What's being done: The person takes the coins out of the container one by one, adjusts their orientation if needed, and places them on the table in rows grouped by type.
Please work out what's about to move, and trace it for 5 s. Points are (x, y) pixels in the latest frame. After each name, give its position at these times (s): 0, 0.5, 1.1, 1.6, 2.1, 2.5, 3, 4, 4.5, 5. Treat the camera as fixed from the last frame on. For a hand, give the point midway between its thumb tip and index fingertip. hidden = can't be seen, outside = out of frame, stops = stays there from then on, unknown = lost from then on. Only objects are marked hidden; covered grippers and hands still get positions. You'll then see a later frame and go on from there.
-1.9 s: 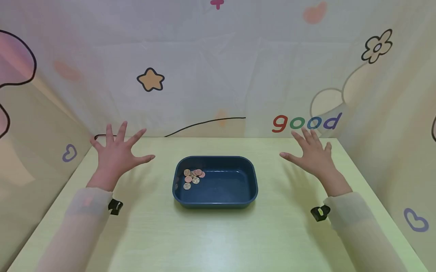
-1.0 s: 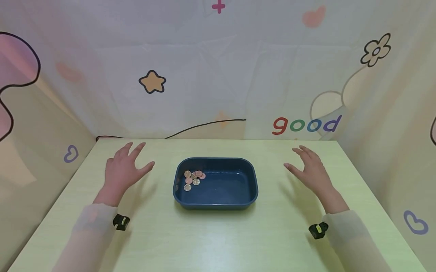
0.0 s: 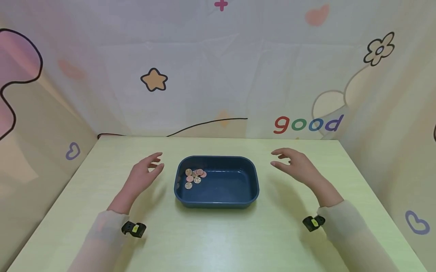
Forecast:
left hand: (169, 157) (176, 158) (182, 161) (183, 162) stops
right hand: (270, 158) (256, 157) (239, 154) (227, 155) (220, 156) (214, 159) (209, 166) (204, 170) (203, 172) (204, 176)

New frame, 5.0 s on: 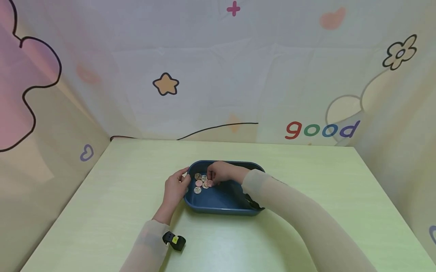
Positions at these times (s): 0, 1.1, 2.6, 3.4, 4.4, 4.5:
small copper coin: hidden (210, 175) (261, 175) (277, 176) (275, 184) (275, 183)
right hand: (213, 180) (214, 170) (261, 170) (275, 171) (274, 178) (274, 178)

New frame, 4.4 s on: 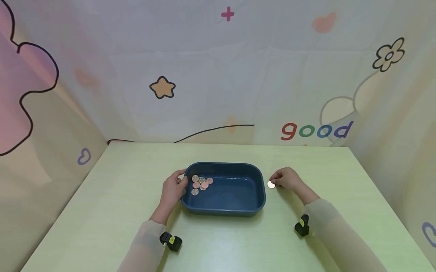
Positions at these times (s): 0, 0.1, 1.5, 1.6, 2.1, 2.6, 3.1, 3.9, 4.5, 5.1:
right hand: (271, 179) (271, 179) (272, 174) (272, 171) (270, 152) (242, 155) (221, 160) (210, 174) (208, 179) (208, 182)

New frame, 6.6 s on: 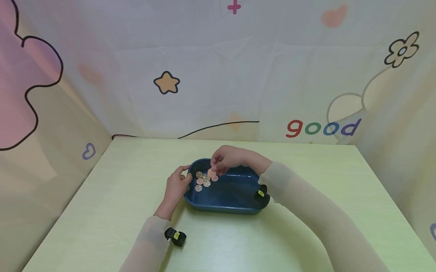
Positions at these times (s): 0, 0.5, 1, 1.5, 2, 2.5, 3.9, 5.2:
larger copper coin: (212, 173) (224, 167) (245, 170) (273, 170) (286, 176) (288, 181) stops
right hand: (217, 168) (229, 163) (248, 166) (271, 168) (285, 173) (288, 178) (289, 180) (241, 157)

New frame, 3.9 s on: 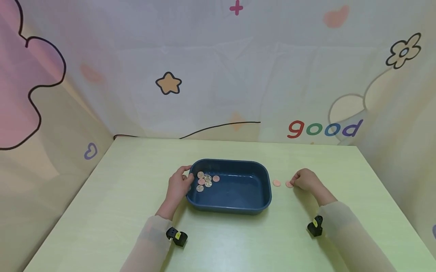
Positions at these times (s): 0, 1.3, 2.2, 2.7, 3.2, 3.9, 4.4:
gold coin: (201, 175) (201, 175) (201, 175) (201, 175) (202, 180) (203, 183) (207, 182)
right hand: (290, 180) (243, 157) (210, 169) (208, 173) (205, 177) (209, 178) (211, 176)

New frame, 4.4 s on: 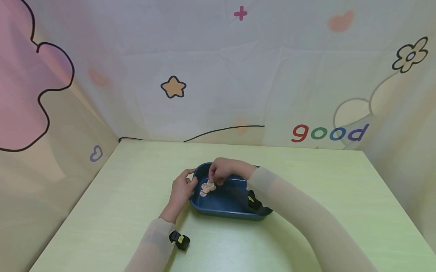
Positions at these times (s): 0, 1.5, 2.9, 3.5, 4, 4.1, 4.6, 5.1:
gold coin: (211, 185) (261, 182) (282, 202) (284, 205) stops
right hand: (215, 179) (261, 177) (283, 196) (285, 198) (284, 198) (284, 198) (284, 198) (284, 194)

